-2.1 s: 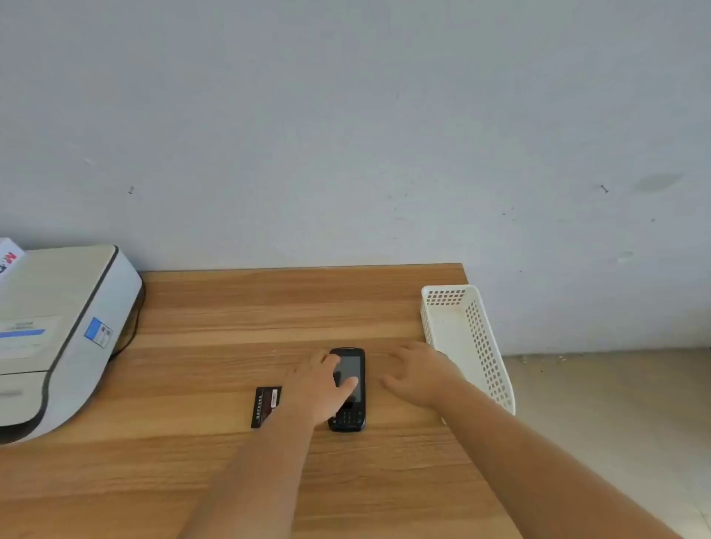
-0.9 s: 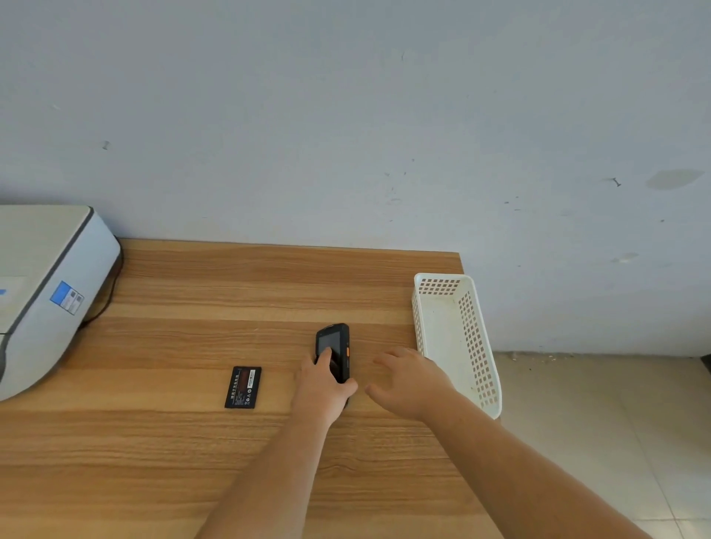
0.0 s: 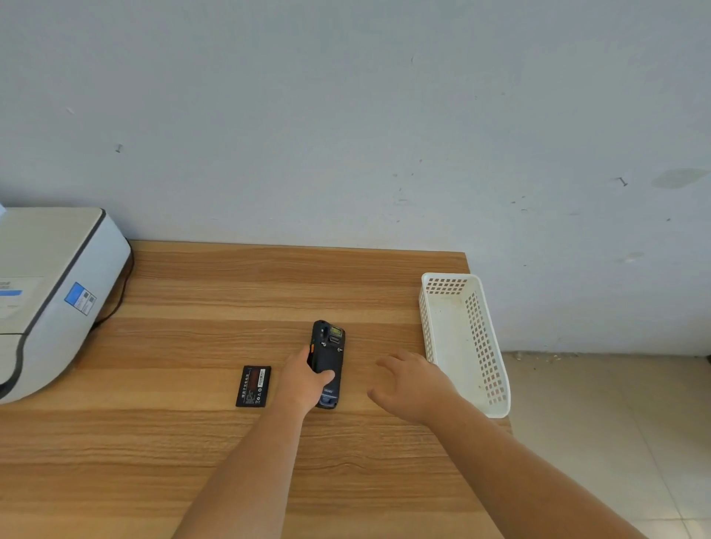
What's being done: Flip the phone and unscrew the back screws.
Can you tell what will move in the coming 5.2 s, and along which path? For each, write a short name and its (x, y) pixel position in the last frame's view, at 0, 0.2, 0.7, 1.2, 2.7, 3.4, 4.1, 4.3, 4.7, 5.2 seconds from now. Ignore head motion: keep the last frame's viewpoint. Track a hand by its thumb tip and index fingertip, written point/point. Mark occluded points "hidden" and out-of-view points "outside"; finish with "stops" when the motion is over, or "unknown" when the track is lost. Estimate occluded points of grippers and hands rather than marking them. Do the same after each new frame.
left hand: (333, 373)/(326, 354) (337, 376)/(323, 363) (329, 373)/(319, 370) (325, 364)/(317, 350) (318, 340)/(321, 340) stops
right hand: (368, 386)/(377, 356) (371, 387)/(379, 356) (371, 387)/(377, 356) (338, 379)/(351, 359) (343, 348)/(348, 331) (343, 347)/(347, 331) (343, 349)/(345, 345) (343, 347)/(345, 344) (341, 343)/(345, 340) (342, 342)/(341, 339)

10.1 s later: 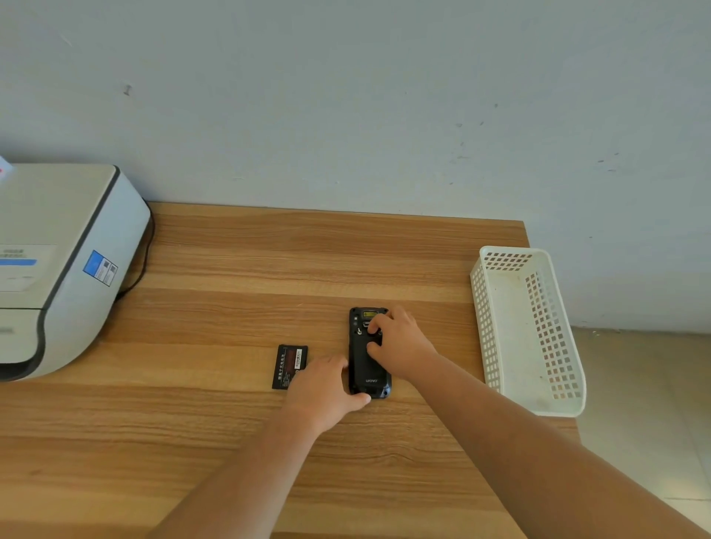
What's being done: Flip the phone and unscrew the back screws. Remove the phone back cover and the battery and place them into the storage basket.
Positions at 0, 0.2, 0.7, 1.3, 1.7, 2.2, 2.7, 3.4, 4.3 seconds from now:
black phone back cover: (369, 362) (369, 362) (371, 361) (371, 361) (365, 359) (364, 354) (422, 349) (436, 364) (431, 376)
left hand: (372, 391)/(348, 358) (372, 389)/(348, 359) (369, 379)/(352, 352) (351, 353)/(353, 353) (348, 342)/(356, 350) (333, 345)/(318, 352) (345, 350)/(331, 351) (353, 355)/(344, 354) (332, 367)/(321, 376)
right hand: (369, 342)/(370, 325) (368, 340)/(371, 324) (370, 334)/(367, 329) (376, 361)/(388, 321) (345, 365)/(387, 321) (349, 361)/(379, 320) (403, 357)/(434, 317) (414, 373)/(442, 339) (370, 376)/(363, 342)

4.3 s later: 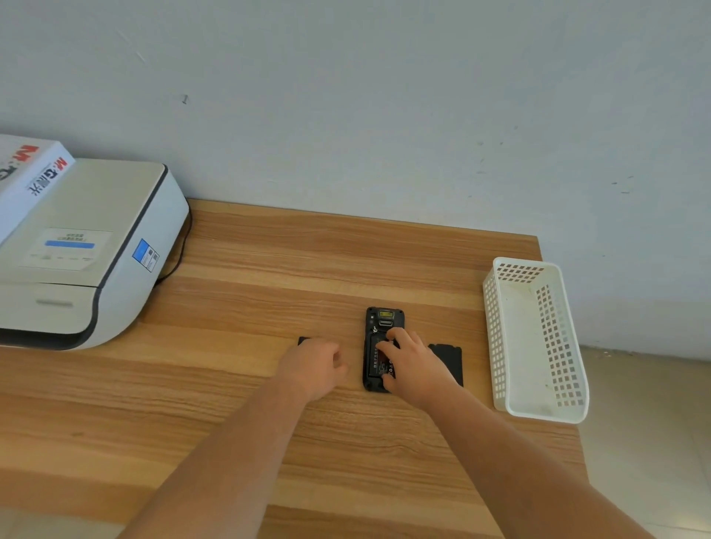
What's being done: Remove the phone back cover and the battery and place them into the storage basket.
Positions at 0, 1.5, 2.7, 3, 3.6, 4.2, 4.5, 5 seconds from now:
black labeled battery: (382, 356) (383, 358) (384, 352) (384, 350) (444, 339) (534, 340) (522, 353) (517, 358)
left hand: (348, 360)/(337, 367) (337, 356)/(332, 367) (341, 352)/(331, 356) (339, 352)/(331, 353) (358, 353)/(351, 365) (371, 356)/(364, 368) stops
right hand: (383, 371)/(378, 339) (382, 372)/(376, 332) (370, 358)/(390, 339) (369, 358)/(389, 339) (429, 341)/(450, 318) (516, 343)/(536, 324) (508, 351)/(524, 339) (509, 350)/(524, 334)

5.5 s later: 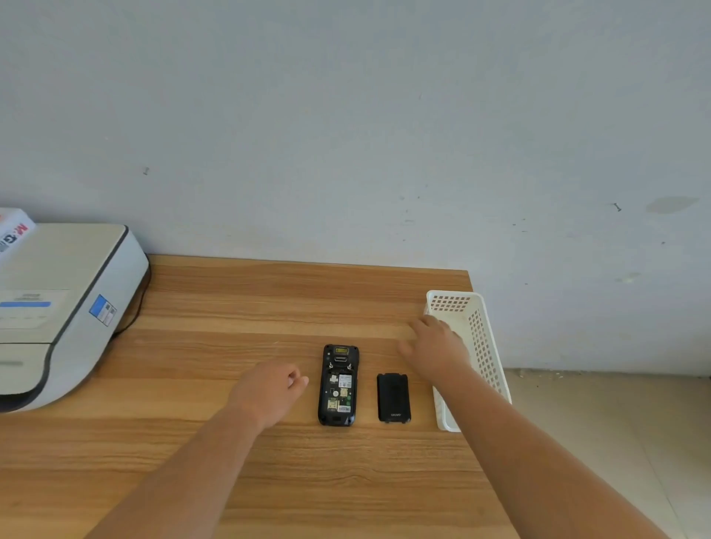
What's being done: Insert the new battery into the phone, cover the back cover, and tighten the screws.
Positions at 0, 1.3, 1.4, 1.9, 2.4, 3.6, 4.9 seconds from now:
black labeled battery: hidden (265, 398) (266, 398) (304, 385) (336, 393) stops
left hand: (306, 373)/(301, 384) (253, 417)/(264, 370) (252, 415)/(264, 369) (298, 402)/(301, 360) (335, 408)/(338, 371) (328, 397)/(328, 365) (306, 395)/(296, 404)
right hand: (402, 335)/(410, 318) (356, 397)/(365, 372) (355, 398)/(363, 372) (363, 396)/(375, 373) (377, 400)/(387, 378) (342, 398)/(346, 372) (383, 417)/(390, 370)

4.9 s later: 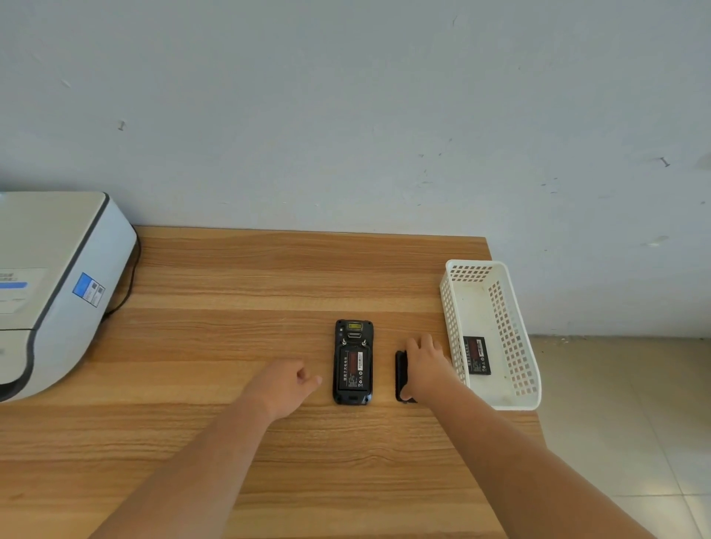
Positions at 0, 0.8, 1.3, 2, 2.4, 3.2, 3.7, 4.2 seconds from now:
black phone back cover: (408, 376) (365, 362) (353, 362) (353, 370) (354, 375) stops
left hand: (320, 376)/(310, 385) (353, 351)/(351, 353) (339, 351)/(339, 348) (340, 363)/(338, 363) (341, 366)/(338, 366) (342, 371)/(332, 369) (343, 353)/(335, 342) (339, 352)/(334, 342)
right hand: (402, 396)/(408, 346) (379, 344)/(375, 334) (363, 349)/(367, 335) (363, 357)/(363, 343) (362, 362)/(364, 348) (361, 363)/(369, 350) (362, 351)/(374, 350) (362, 357)/(372, 352)

